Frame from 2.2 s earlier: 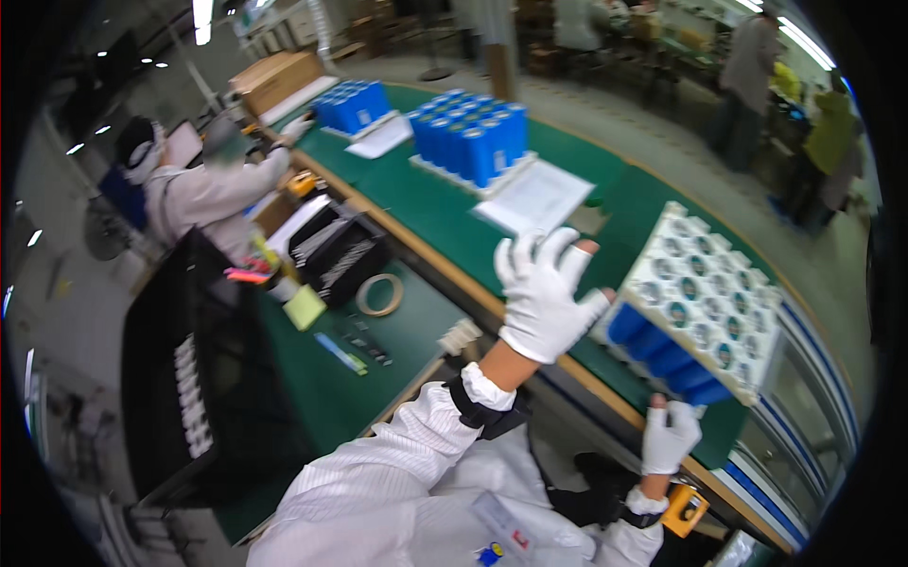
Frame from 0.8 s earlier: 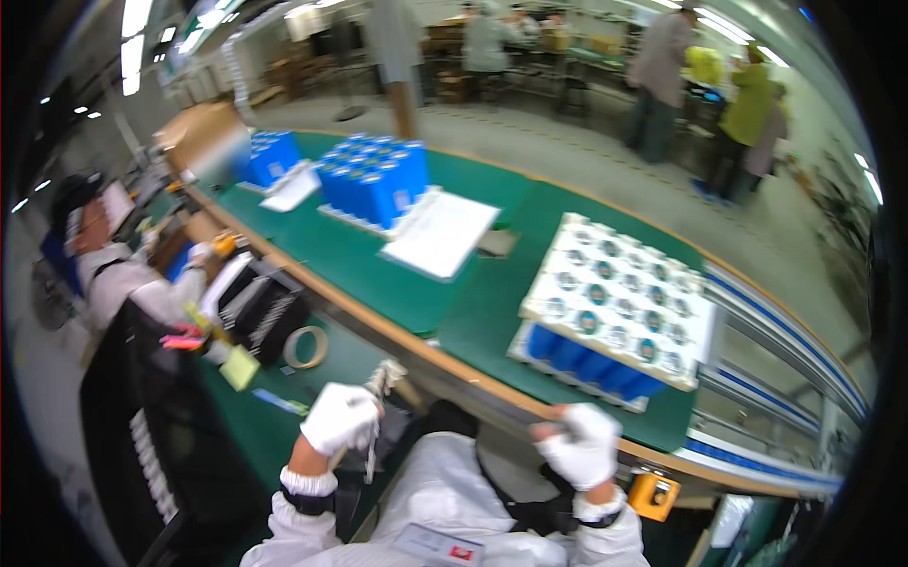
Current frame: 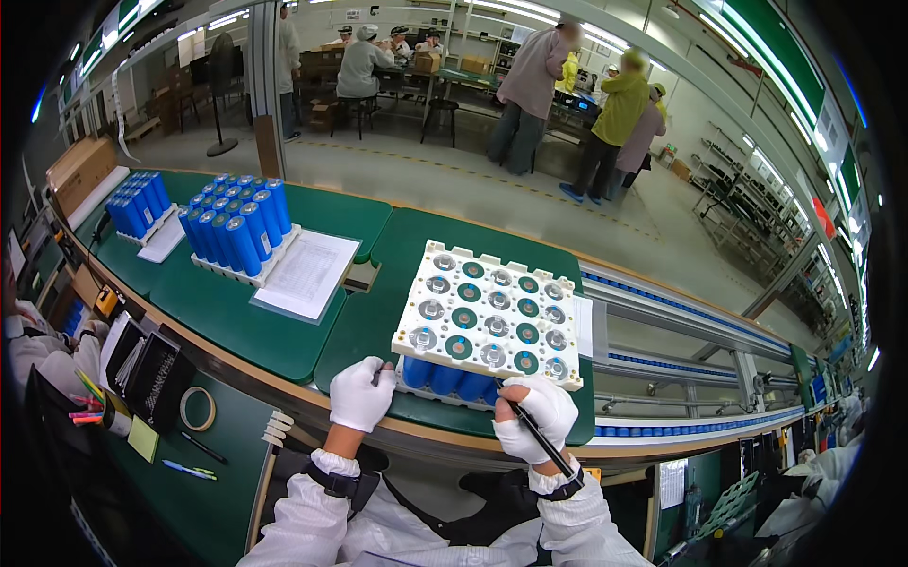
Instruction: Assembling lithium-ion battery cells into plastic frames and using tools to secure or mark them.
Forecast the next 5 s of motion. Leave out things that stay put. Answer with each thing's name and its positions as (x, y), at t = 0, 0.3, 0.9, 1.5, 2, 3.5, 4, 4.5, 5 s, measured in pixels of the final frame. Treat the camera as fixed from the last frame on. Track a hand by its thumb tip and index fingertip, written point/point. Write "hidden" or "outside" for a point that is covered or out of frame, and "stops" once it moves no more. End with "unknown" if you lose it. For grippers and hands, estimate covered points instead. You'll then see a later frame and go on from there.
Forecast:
slim black pen: (539, 435) (517, 442) (520, 436) (487, 466) (224, 456) hidden hidden (201, 463) (201, 463)
black marker: (204, 447) (204, 447) (204, 447) (204, 447) (204, 447) hidden (225, 450) (493, 460) (525, 476)
left hand: (388, 368)/(382, 374) (389, 374)/(382, 379) (390, 376)/(382, 381) (403, 417)/(395, 419) (248, 461)/(252, 471) (220, 410)/(214, 418) (230, 444)/(224, 454) (461, 483)/(443, 477) (436, 509)/(434, 506)
right hand: (498, 401)/(506, 393) (487, 397)/(499, 395) (487, 395)/(500, 397) (459, 425)/(454, 414) (403, 446)/(386, 423) (477, 449)/(482, 445) (477, 455)/(482, 455) (479, 463)/(475, 461) (507, 481)/(512, 481)

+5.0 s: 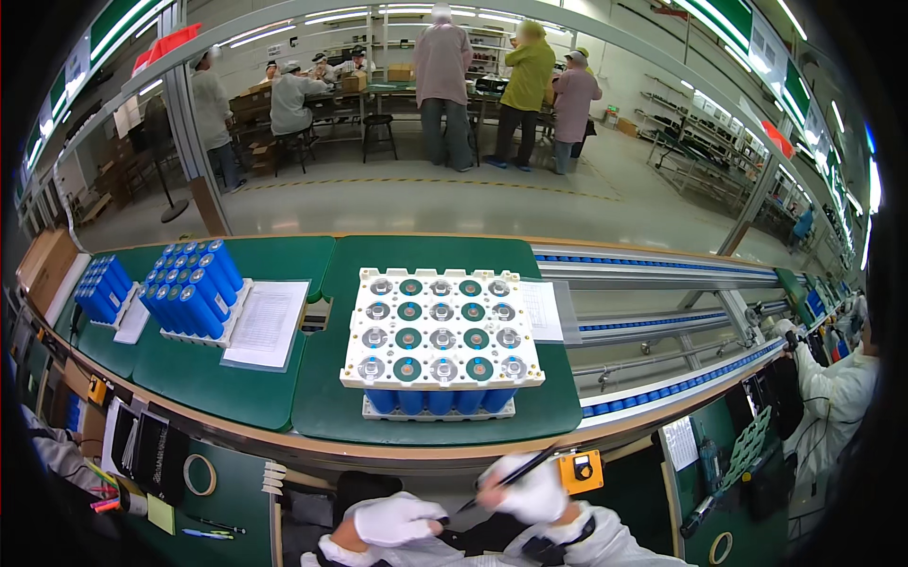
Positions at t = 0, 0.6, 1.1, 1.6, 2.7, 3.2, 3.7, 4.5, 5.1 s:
black marker: (511, 478) (556, 318) (535, 324) (549, 261) (512, 259) (477, 269) (415, 240) (402, 247) (427, 303)
left hand: (437, 523)/(437, 520) (353, 397)/(351, 393) unknown
right hand: (494, 486)/(501, 483) (519, 350)/(518, 337) (505, 353)/(504, 348) (517, 283)/(517, 286) (491, 288)/(494, 287) (457, 301)/(457, 297) (403, 273)/(410, 278) (397, 281)/(406, 281) (404, 339)/(411, 343)

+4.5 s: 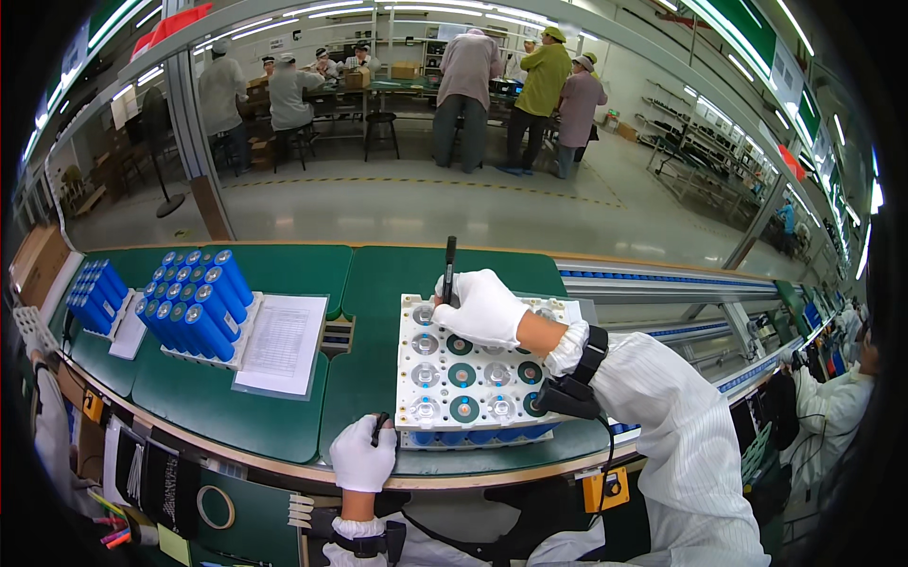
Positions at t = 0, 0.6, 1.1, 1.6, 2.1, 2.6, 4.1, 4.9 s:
black marker: (448, 275) (487, 341) (470, 351) (645, 422) (550, 199) (642, 435) (558, 318) (557, 320)
left hand: (388, 426)/(380, 423) (387, 424)/(379, 421) (383, 427)/(375, 424) (369, 422)/(365, 418) (367, 420)/(362, 417) (372, 420)/(367, 420) (369, 423)/(364, 417) (398, 400)/(388, 386)
right hand: (437, 309)/(443, 307) (453, 375)/(457, 377) (446, 382)/(454, 378) (599, 408)/(605, 394) (529, 201)/(525, 198) (621, 417)/(618, 410) (537, 357)/(529, 356) (576, 341)/(572, 340)

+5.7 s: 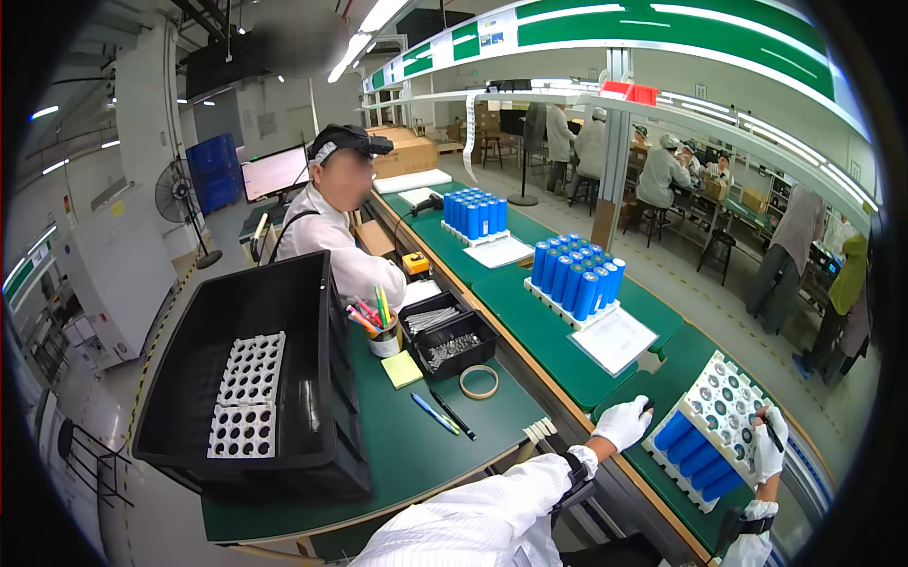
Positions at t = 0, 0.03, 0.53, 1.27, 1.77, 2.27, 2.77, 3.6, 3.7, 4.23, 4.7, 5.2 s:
blue battery pack with white top frame: (714, 430) (714, 430) (714, 430) (714, 430) (714, 430) (724, 427) (716, 428) (726, 425) (743, 401) stops
black marker: (770, 431) (769, 431) (707, 453) (576, 483) (617, 489) (629, 388) (627, 382) (623, 348) (628, 340) (748, 489) (674, 549) (550, 487)
left hand: (648, 411)/(644, 406) (647, 411)/(643, 406) (570, 450)/(566, 433) (503, 505)/(507, 485) (580, 489)/(579, 484) (643, 410)/(646, 418) (635, 406)/(643, 411) (619, 377)/(613, 377) (617, 370)/(615, 376) (719, 507)/(710, 508) (661, 550)/(657, 545) (494, 498)/(485, 494)
right hand: (757, 421)/(760, 421) (757, 422)/(759, 421) (676, 450)/(682, 445) (525, 499)/(526, 487) (596, 502)/(609, 491) (689, 515)/(709, 512) (685, 515)/(699, 514) (698, 499)/(696, 519) (714, 497)/(704, 519) (735, 501)/(723, 511) (703, 545)/(702, 547) (577, 505)/(585, 504)

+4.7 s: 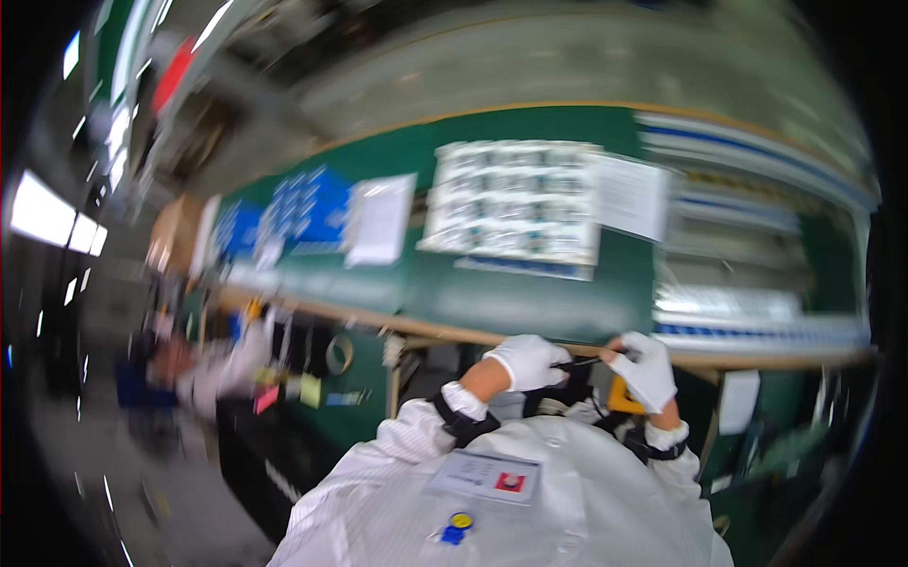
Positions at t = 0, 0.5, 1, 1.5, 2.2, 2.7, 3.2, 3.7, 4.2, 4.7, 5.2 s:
black marker: (582, 363) (425, 391) (349, 377) (339, 389) stops
left hand: (562, 377)/(562, 366) (407, 424)/(406, 419) (388, 441)/(395, 435) (354, 412)/(346, 363) (192, 379)/(211, 325) (194, 295)/(216, 248) (231, 306)/(246, 244) (226, 313)/(220, 314) (211, 345)/(223, 338) (289, 418)/(254, 381) (310, 413)/(286, 369)
right hand: (602, 358)/(608, 354) (443, 401)/(456, 387) (359, 377)/(359, 361) (265, 427)/(267, 422) (133, 333)/(137, 331) (130, 287)/(134, 275) (129, 309)/(131, 296) (168, 299)/(176, 295) (163, 292)/(160, 286) (49, 360)/(29, 317) (83, 426)/(48, 379)

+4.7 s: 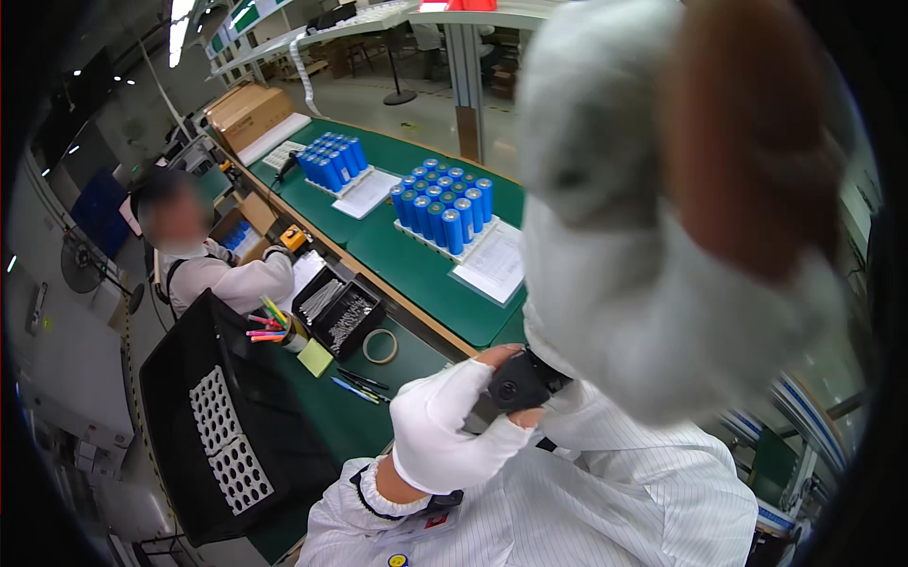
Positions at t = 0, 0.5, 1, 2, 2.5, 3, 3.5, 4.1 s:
white plastic cell frame: (213, 411) (213, 411) (213, 411) (213, 411) (213, 411) (213, 411) (213, 411) (234, 395)
left hand: (562, 406)/(543, 352) (589, 409)/(581, 359) (557, 402)/(553, 345) (343, 434)/(328, 450) (259, 454)/(261, 460) (271, 466)/(272, 466) (186, 461)/(188, 460) (230, 405)/(227, 407)
right hand: (759, 153)/(752, 78) (768, 301)/(794, 200) (584, 288)/(613, 161) (339, 265)/(347, 269) (308, 358)/(314, 363) (469, 417)/(458, 405) (248, 412)/(252, 396) (280, 455)/(284, 447)

